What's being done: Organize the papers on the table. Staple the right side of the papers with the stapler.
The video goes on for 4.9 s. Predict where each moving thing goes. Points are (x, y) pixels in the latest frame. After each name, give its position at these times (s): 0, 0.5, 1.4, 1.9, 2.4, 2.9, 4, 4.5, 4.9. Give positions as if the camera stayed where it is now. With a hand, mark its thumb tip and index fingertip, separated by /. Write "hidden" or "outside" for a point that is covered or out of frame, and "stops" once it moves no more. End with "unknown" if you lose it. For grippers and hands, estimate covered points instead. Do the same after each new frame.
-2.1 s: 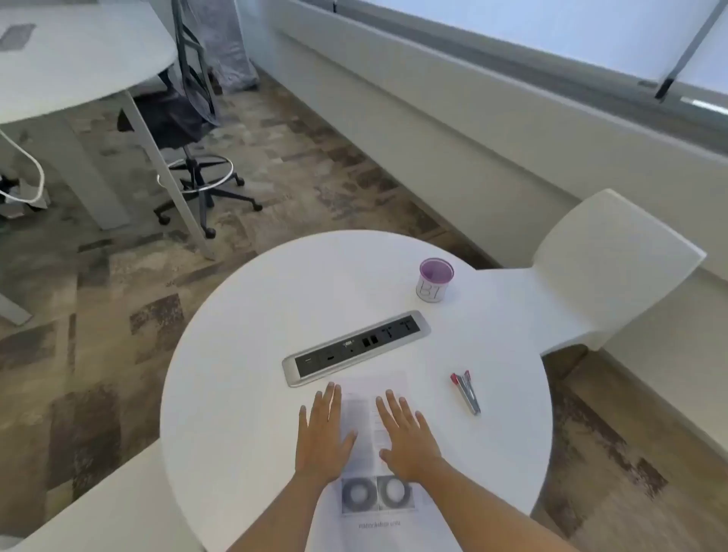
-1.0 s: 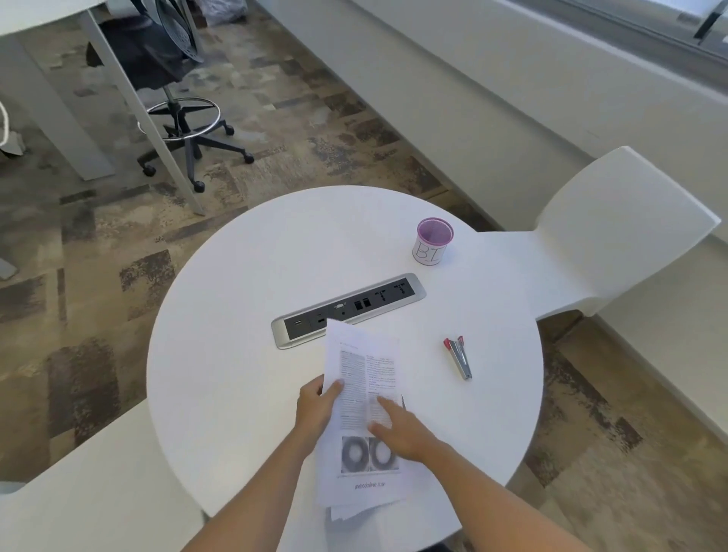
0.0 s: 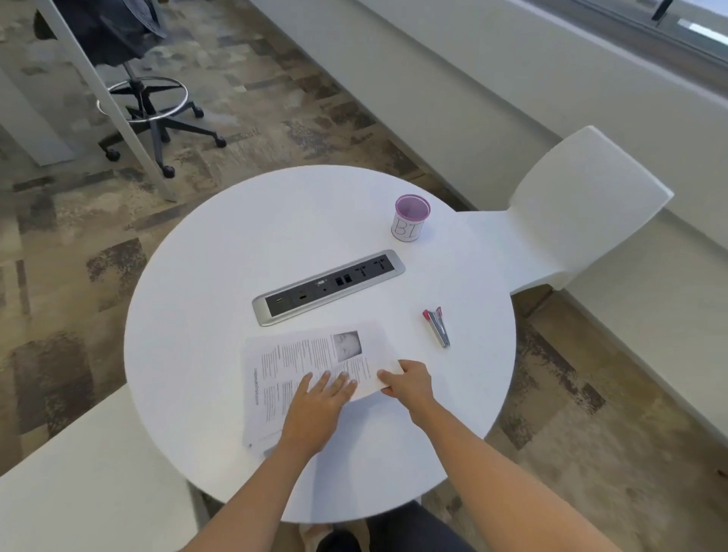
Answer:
stack of printed papers: (318, 379) (337, 380) (345, 373) stops
small silver and pink stapler: (437, 327) (437, 327) (439, 325) (439, 335) (452, 343) (427, 398) (426, 398) (437, 398) (430, 403)
left hand: (328, 427)/(345, 394) (377, 412)/(366, 377) (401, 398)/(379, 339) (404, 402)/(376, 344) (402, 405)/(377, 344) (404, 406)/(393, 346) (411, 409)/(401, 346) stops
right hand: (382, 376)/(383, 374) (406, 403)/(409, 386) (463, 345)/(433, 320) (453, 352)/(440, 348) (448, 346)/(453, 349) (422, 395)/(426, 397) (421, 400)/(429, 409) (439, 390)/(439, 403) (423, 403)/(430, 411)

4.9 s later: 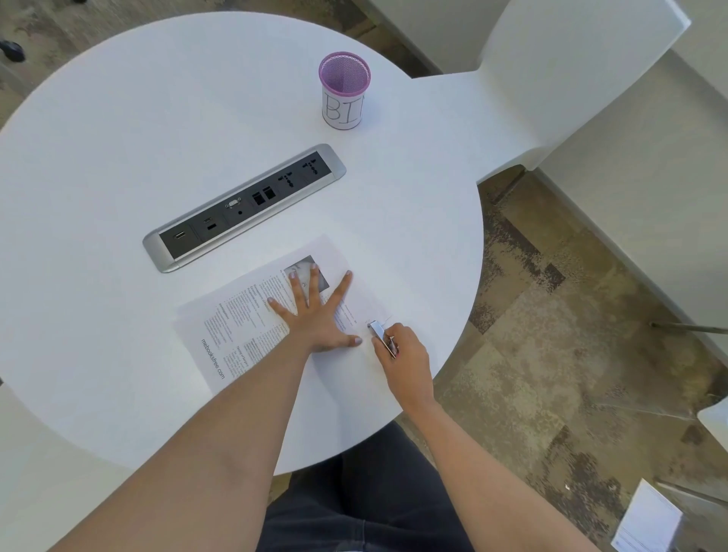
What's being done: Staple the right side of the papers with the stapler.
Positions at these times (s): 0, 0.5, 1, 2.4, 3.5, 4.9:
stack of printed papers: (276, 321) (276, 321) (276, 321) (276, 321) (276, 321) (301, 308)
small silver and pink stapler: (384, 338) (382, 333) (370, 338) (380, 332) (380, 335) (413, 335)
left hand: (365, 343)/(347, 273) (366, 344)/(347, 273) (367, 344)/(348, 273) (366, 343)/(347, 271) (367, 344)/(348, 272) (351, 360)/(349, 318)
right hand: (377, 337)/(385, 343) (375, 328)/(384, 339) (375, 327)/(370, 340) (378, 335)/(380, 337) (375, 338)/(376, 334) (400, 325)/(406, 349)

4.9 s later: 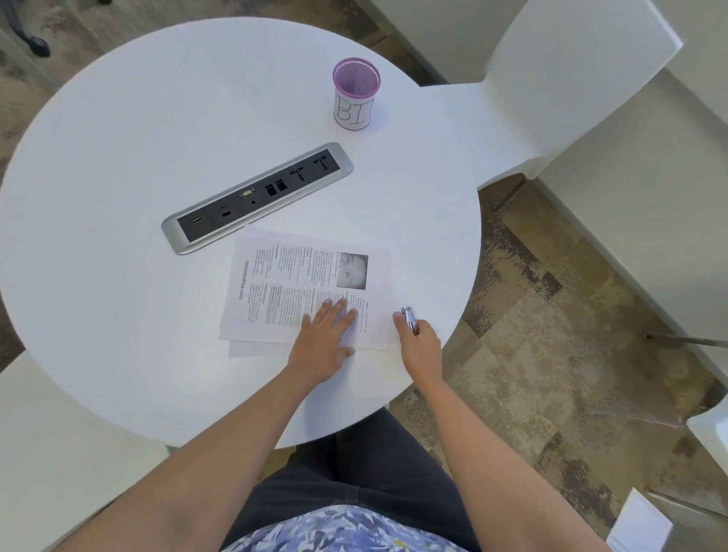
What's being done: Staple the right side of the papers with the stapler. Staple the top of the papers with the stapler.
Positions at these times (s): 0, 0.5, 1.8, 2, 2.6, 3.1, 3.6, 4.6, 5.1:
stack of printed papers: (307, 291) (309, 285) (310, 290) (297, 297) (273, 253) (260, 299) (264, 290) (277, 305) (291, 334)
small silver and pink stapler: (411, 322) (397, 330) (396, 226) (396, 200) (325, 205) (312, 215) (313, 227) (318, 239) (350, 250)
left hand: (352, 344)/(352, 305) (358, 351)/(350, 308) (343, 231)/(342, 236) (320, 194)/(328, 201) (258, 132)/(272, 151) (241, 119)/(262, 160) (252, 142)/(269, 177) (287, 174)/(297, 197) (287, 175)/(294, 195)
right hand: (399, 312)/(403, 335) (372, 329)/(385, 336) (358, 226)/(398, 255) (349, 196)/(383, 178) (319, 186)/(324, 194) (316, 204)/(322, 176) (320, 206)/(303, 170) (345, 226)/(330, 189) (321, 226)/(326, 181)

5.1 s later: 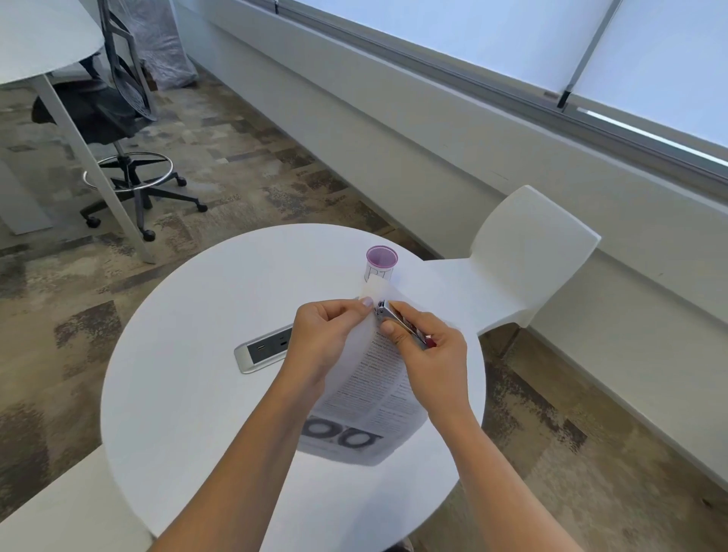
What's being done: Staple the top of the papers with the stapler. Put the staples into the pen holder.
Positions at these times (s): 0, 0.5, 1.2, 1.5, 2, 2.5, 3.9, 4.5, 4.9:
stack of printed papers: (364, 387) (356, 368) (348, 350) (340, 353) (339, 365) (343, 364) (327, 335) (326, 279) (321, 267)
small silver and pink stapler: (405, 324) (407, 330) (420, 372) (413, 417) (405, 435) (416, 440) stops
left hand: (372, 297)/(376, 305) (364, 294)/(366, 303) (331, 308)/(336, 319) (321, 310)/(326, 318) (318, 321)/(322, 323) (318, 322)/(322, 326) (304, 295)/(310, 300) (303, 247)/(308, 253) (299, 240)/(304, 245)
right hand: (386, 321)/(389, 300) (398, 319)/(398, 308) (417, 362)/(416, 350) (414, 407)/(416, 404) (406, 425)/(411, 422) (399, 458)/(400, 462) (395, 352)/(398, 352) (400, 247)/(398, 246) (397, 236)/(389, 235)

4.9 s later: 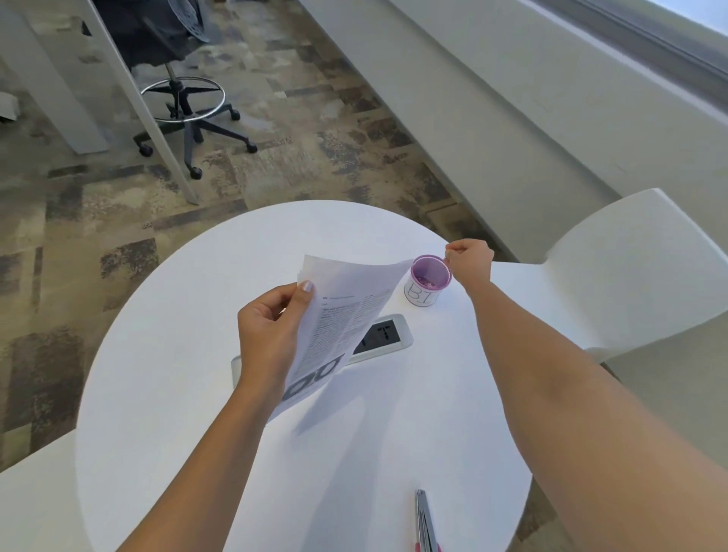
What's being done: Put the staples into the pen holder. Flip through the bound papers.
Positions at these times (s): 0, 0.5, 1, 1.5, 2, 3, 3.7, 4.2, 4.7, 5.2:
stack of printed papers: (332, 328) (333, 333) (325, 368) (318, 415) (329, 445) (329, 479) (326, 476) stops
left hand: (306, 282)/(313, 288) (309, 286)/(314, 292) (294, 307)/(302, 316) (235, 340)/(245, 343) (279, 432)/(280, 419) (286, 449)/(289, 426) (284, 463)/(286, 447) (291, 471)/(285, 455) (290, 473)/(284, 452) (290, 477)/(286, 455)
right hand: (457, 257)/(446, 253) (462, 260)/(450, 254) (382, 357)/(393, 310) (372, 404)/(362, 385) (378, 447)/(369, 429) (376, 471)/(379, 451) (378, 485)/(380, 486) (380, 488)/(379, 469) (386, 482)/(375, 468) (385, 491)/(373, 466)

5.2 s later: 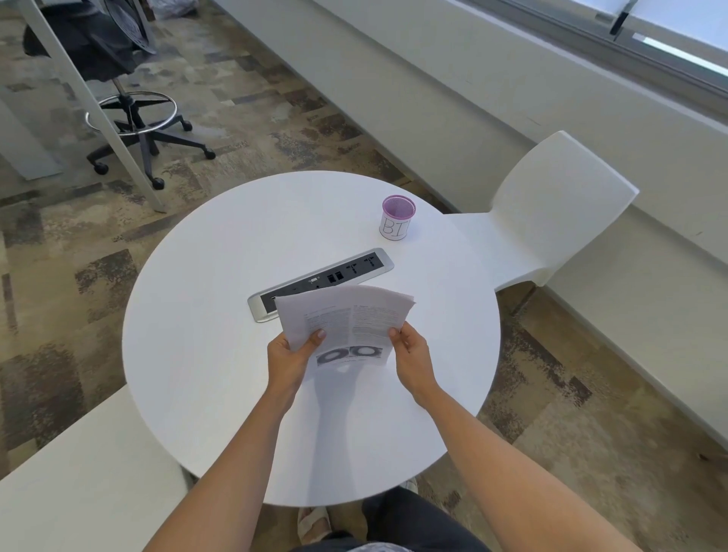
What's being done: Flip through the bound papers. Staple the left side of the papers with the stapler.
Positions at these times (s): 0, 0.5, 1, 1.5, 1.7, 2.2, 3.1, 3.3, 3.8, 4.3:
stack of printed papers: (347, 328) (347, 341) (349, 338) (330, 315) (329, 324) (335, 338) (324, 369) (322, 369) (317, 375) (316, 377)
small silver and pink stapler: (425, 395) (425, 395) (425, 395) (425, 395) (428, 386) (425, 372) (429, 311) (427, 314) (415, 326) (415, 326)
left hand: (323, 332)/(316, 324) (327, 318)/(315, 311) (328, 313)/(320, 312) (313, 308)/(304, 307) (312, 309)/(304, 309) (326, 320)/(319, 318) (338, 332)/(337, 341) (336, 332)/(337, 342) (334, 333)/(341, 343) (336, 333)/(347, 337)
right hand: (393, 328)/(381, 317) (396, 317)/(388, 317) (398, 315)/(388, 313) (453, 375)/(418, 356) (450, 383)/(416, 371) (434, 381)/(428, 377) (411, 321)/(425, 282) (407, 327)/(423, 291) (393, 339)/(398, 310) (394, 341)/(399, 322)

